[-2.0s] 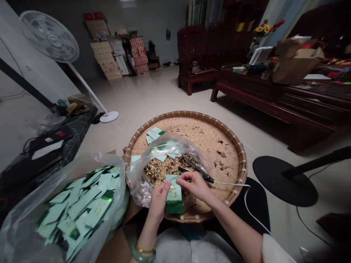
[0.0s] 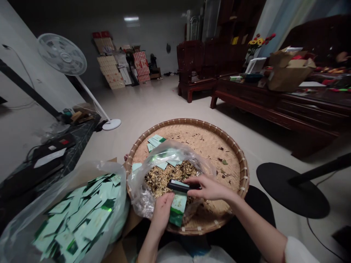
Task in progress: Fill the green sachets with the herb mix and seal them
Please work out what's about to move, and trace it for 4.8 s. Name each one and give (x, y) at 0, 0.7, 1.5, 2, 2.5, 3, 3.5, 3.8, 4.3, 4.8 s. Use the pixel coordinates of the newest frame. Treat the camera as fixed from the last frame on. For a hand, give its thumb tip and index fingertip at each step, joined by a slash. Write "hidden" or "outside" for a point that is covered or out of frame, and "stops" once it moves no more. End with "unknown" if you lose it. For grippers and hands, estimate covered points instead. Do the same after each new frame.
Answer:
green sachet: (178, 208) (177, 204) (176, 201) (154, 197) (104, 206) stops
green sachet: hidden hidden hidden hidden hidden (170, 190) (174, 194) (174, 191) (178, 191) (178, 194)
black corded heat sealer: (186, 187) (186, 183) (194, 178) (198, 180) stops
left hand: (175, 192)/(177, 204) (175, 190)/(175, 203) (173, 191)/(174, 202) (144, 189)/(150, 188) (142, 191)/(144, 182) (165, 194)/(167, 193) (169, 199)/(170, 198) (167, 192)/(166, 195) (169, 190)/(170, 190) (165, 191)/(169, 185)
right hand: (189, 193)/(182, 186) (187, 188)/(182, 184) (194, 175)/(192, 176) (176, 169)/(174, 178) (170, 158)/(171, 156) (175, 179)/(170, 170) (183, 183)/(180, 184) (182, 189)/(183, 193) (184, 189)/(182, 192) (182, 192)/(177, 198)

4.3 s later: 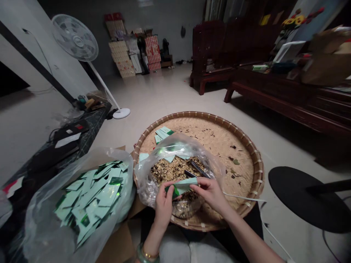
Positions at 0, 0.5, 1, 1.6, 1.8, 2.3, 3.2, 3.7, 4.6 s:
green sachet: (184, 186) (184, 189) (185, 189) (170, 185) (166, 185) (165, 192) (162, 190) (160, 190) (172, 181)
left hand: (175, 185)/(175, 184) (171, 185)/(174, 179) (178, 197)/(184, 179) (170, 188)/(169, 177) (165, 188)/(163, 177) (164, 195)/(163, 186) (162, 192)/(160, 182) (161, 192)/(159, 182) (171, 184)/(169, 175)
right hand: (190, 186)/(188, 188) (189, 188)/(182, 193) (188, 183)/(184, 193) (189, 172)/(184, 177) (182, 185)/(177, 178) (161, 182)/(155, 175) (174, 189)/(166, 171) (169, 183)/(166, 175) (184, 176)/(177, 171)

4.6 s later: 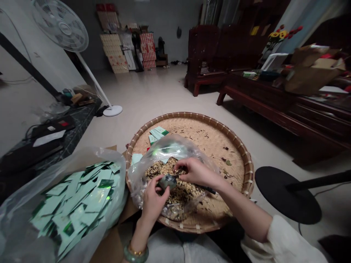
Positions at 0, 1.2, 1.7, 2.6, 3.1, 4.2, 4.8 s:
green sachet: (167, 183) (160, 184) (161, 183) (161, 186) (165, 183) (175, 192) (175, 189)
left hand: (166, 186)/(164, 177) (164, 186)/(160, 174) (165, 186)/(161, 173) (166, 187)/(160, 175) (168, 190)/(160, 171) (177, 183)/(179, 184) (183, 189)/(179, 185)
right hand: (181, 178)/(173, 173) (173, 185)/(171, 179) (175, 175)/(170, 175) (167, 189)/(165, 189) (172, 182)/(172, 185) (177, 183)/(177, 183) (181, 167)/(181, 165)

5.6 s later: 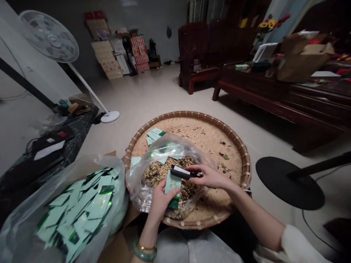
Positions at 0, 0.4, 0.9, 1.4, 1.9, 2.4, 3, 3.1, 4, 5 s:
green sachet: (173, 189) (177, 193) (176, 195) (178, 195) (177, 197) (176, 197) (176, 198) (176, 198) (178, 200) hidden
black corded heat sealer: (188, 174) (186, 175) (187, 176) (189, 177) (187, 179) (187, 181) (189, 181) (189, 181) (203, 178) (203, 178)
left hand: (180, 188)/(176, 183) (173, 182)/(178, 188) (173, 182)/(176, 192) (176, 183)/(178, 193) (177, 178)/(176, 178) (176, 179)/(176, 181) (177, 184)/(178, 190) (177, 184)/(178, 191) (179, 189)/(180, 192) (149, 167)/(137, 152)
right hand: (191, 180)/(184, 170) (186, 178)/(180, 174) (188, 179)/(183, 175) (190, 180)/(184, 177) (188, 182)/(182, 179) (183, 183)/(182, 186) (183, 188)/(183, 189) (183, 191)/(182, 188) (173, 178)/(180, 186) (171, 160)/(169, 160)

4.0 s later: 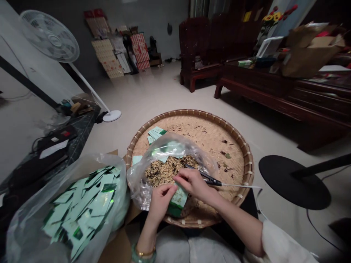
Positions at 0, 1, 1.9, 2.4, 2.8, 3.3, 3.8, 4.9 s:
green sachet: hidden hidden (172, 190) (172, 187) (179, 189) (175, 183) (169, 184) (153, 183)
left hand: (179, 188)/(180, 191) (148, 166)/(136, 152) (175, 193)/(174, 188) (168, 189)/(167, 187) (168, 188)/(173, 181) (172, 191)/(170, 175) (169, 189)/(168, 174) (156, 186)/(149, 176)
right hand: (173, 177)/(180, 185) (171, 159)/(169, 159) (179, 180)/(175, 176) (181, 186)/(181, 189) (179, 191)/(174, 190) (174, 178)/(172, 187) (173, 180)/(165, 177) (176, 178)/(169, 175)

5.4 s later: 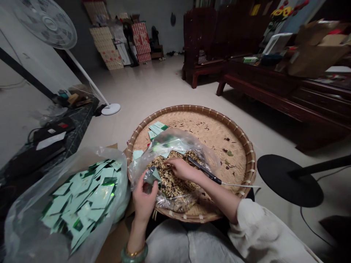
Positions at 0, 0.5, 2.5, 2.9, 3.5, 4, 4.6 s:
green sachet: (152, 178) (152, 178) hidden (158, 179) (170, 178) stops
right hand: (173, 168)/(163, 165) (164, 181)/(161, 177) (168, 184)/(163, 177) (175, 174)/(170, 171) (178, 175)/(171, 174) (181, 175)/(175, 175) (179, 175)/(169, 172)

